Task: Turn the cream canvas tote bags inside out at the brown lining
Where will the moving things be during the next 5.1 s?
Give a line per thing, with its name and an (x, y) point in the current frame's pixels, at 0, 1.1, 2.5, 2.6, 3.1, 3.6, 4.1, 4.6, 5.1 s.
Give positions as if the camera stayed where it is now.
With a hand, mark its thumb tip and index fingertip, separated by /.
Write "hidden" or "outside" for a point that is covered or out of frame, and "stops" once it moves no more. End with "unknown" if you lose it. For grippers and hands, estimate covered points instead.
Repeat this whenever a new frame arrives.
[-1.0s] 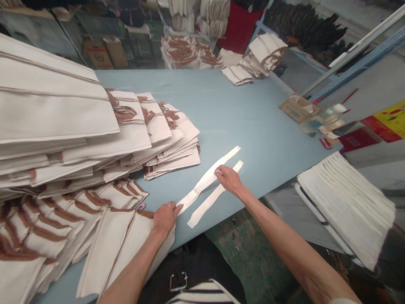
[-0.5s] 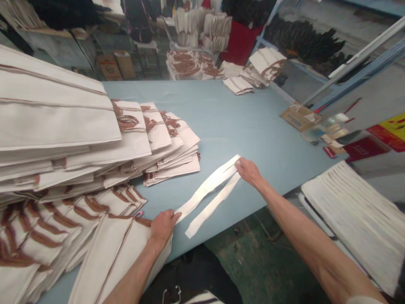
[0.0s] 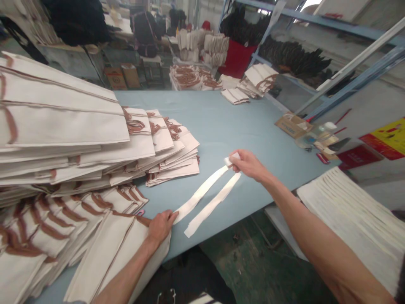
cream canvas tote bag with brown lining: (117, 258) (133, 266) (107, 300) outside outside (119, 283) (124, 290) (116, 284) (126, 270)
white fabric strip: (202, 190) (181, 242) (151, 272) (160, 262) (64, 270) (41, 248) (61, 234) outside (102, 275)
left hand: (178, 217)/(174, 215) (183, 262)/(189, 217) outside/(128, 276) outside/(92, 277) unknown
right hand: (229, 160)/(228, 159) (197, 251)/(199, 237) (157, 240)/(156, 248) (160, 246)/(165, 251) (71, 278)/(78, 284) (36, 244)/(56, 250) (45, 233)/(75, 237) outside (94, 264)/(97, 281)

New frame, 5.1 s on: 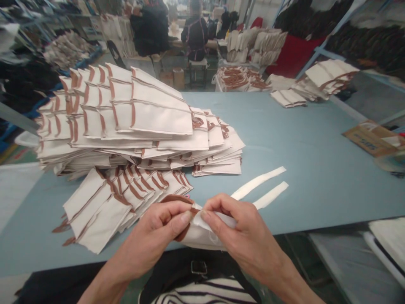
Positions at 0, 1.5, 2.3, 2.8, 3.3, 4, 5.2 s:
cream canvas tote bag with brown lining: (197, 230) (194, 219) (187, 224) (185, 235) (194, 233) (203, 245) (211, 251)
white fabric strip: (209, 220) (208, 210) (212, 246) (199, 259) (202, 247) (204, 264) (207, 269)
left hand: (195, 210)/(184, 235) (192, 203)/(193, 218) (190, 222)/(193, 231) (187, 230)/(184, 237) (195, 225)/(201, 234) (191, 227)/(195, 237) (191, 243)/(209, 222)
right hand: (203, 211)/(204, 223) (200, 202)/(202, 206) (189, 224)/(199, 222) (191, 231)/(198, 236) (194, 245)/(193, 191) (204, 231)/(225, 231) (204, 229)/(221, 238)

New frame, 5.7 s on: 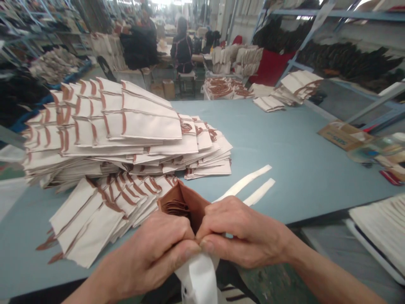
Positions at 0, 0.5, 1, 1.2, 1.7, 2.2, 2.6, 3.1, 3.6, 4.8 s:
cream canvas tote bag with brown lining: (196, 253) (197, 285) (210, 294) (216, 278) (206, 266) (203, 257) (202, 252) (201, 242) (202, 282) (241, 269)
white fabric strip: (202, 277) (195, 303) outside (205, 286) (203, 296) hidden hidden hidden outside (273, 253)
left hand: (195, 240)/(183, 257) (193, 255)/(167, 270) (193, 251)/(165, 276) (194, 239)/(170, 261) (196, 262)/(169, 285) unknown
right hand: (199, 243)/(207, 258) (195, 255)/(200, 266) (197, 250)/(202, 257) (192, 236)/(197, 241) (200, 205)/(199, 222) (192, 195)/(183, 203) (214, 210)/(196, 214) (238, 251)/(209, 248) outside (245, 175)/(233, 185)

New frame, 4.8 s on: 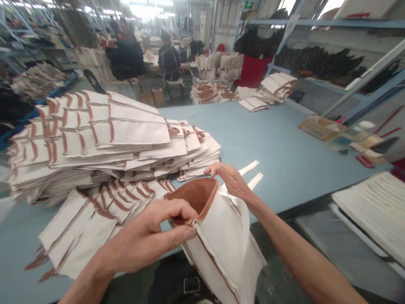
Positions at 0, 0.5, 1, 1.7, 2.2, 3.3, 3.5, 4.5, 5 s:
cream canvas tote bag with brown lining: (218, 245) (183, 238) (193, 257) (190, 262) (190, 265) (181, 270) stops
white fabric strip: (244, 228) (238, 254) (230, 290) (232, 296) hidden hidden hidden hidden hidden
left hand: (193, 225)/(191, 232) (180, 213)/(177, 221) (177, 228)/(173, 241) (175, 224)/(172, 239) (166, 225)/(170, 236) (156, 229)/(158, 241) (156, 229)/(156, 242) (154, 241)/(173, 236) (161, 246)/(165, 256)
right hand: (221, 166)/(215, 178) (175, 237)/(179, 201) (172, 241)/(182, 226) (184, 220)/(184, 228) (185, 218)/(182, 225) (172, 229)/(177, 233) (173, 227)/(174, 234) (175, 241)/(177, 240) (183, 245)/(179, 252)

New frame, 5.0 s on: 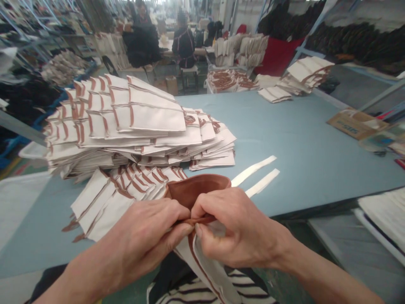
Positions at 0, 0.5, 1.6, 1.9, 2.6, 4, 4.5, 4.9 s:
cream canvas tote bag with brown lining: (202, 249) (209, 246) (208, 226) (196, 225) (204, 234) (192, 240) (193, 244) (196, 245)
left hand: (184, 224)/(186, 234) (196, 235)/(178, 249) (210, 234)/(175, 226) (162, 192)/(169, 212) (192, 201)/(191, 208) (190, 206)/(178, 213) (190, 209)/(180, 219) (188, 213)/(179, 219)
right hand: (206, 226)/(201, 231) (194, 245)/(206, 233) (195, 231)/(221, 231) (203, 208)/(229, 219) (207, 179)/(216, 190) (194, 202)/(202, 205) (198, 203)/(200, 208) (199, 205)/(202, 209)

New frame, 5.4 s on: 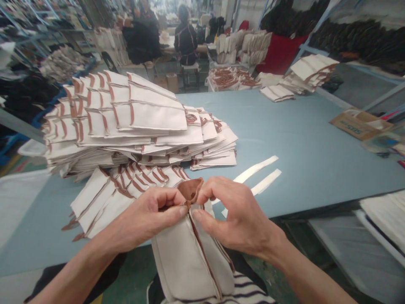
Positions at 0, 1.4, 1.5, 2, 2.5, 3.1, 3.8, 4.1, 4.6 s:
cream canvas tote bag with brown lining: (191, 252) (188, 244) (187, 242) (184, 238) (186, 240) (190, 237) (192, 242) (189, 237) (190, 230)
left hand: (192, 213)/(180, 221) (189, 198)/(171, 216) (189, 198)/(168, 216) (187, 192)/(166, 209) (191, 196)/(173, 214) (188, 207)/(189, 217) (188, 197)/(186, 216) (191, 189)/(181, 207) (192, 193)/(184, 207)
right hand: (196, 208)/(199, 210) (196, 203)/(199, 214) (193, 201)/(194, 210) (187, 206)/(188, 218) (195, 218)/(196, 220) (178, 230)/(191, 189) (185, 209)/(196, 207) (189, 206)/(195, 203) (188, 207)/(197, 201)

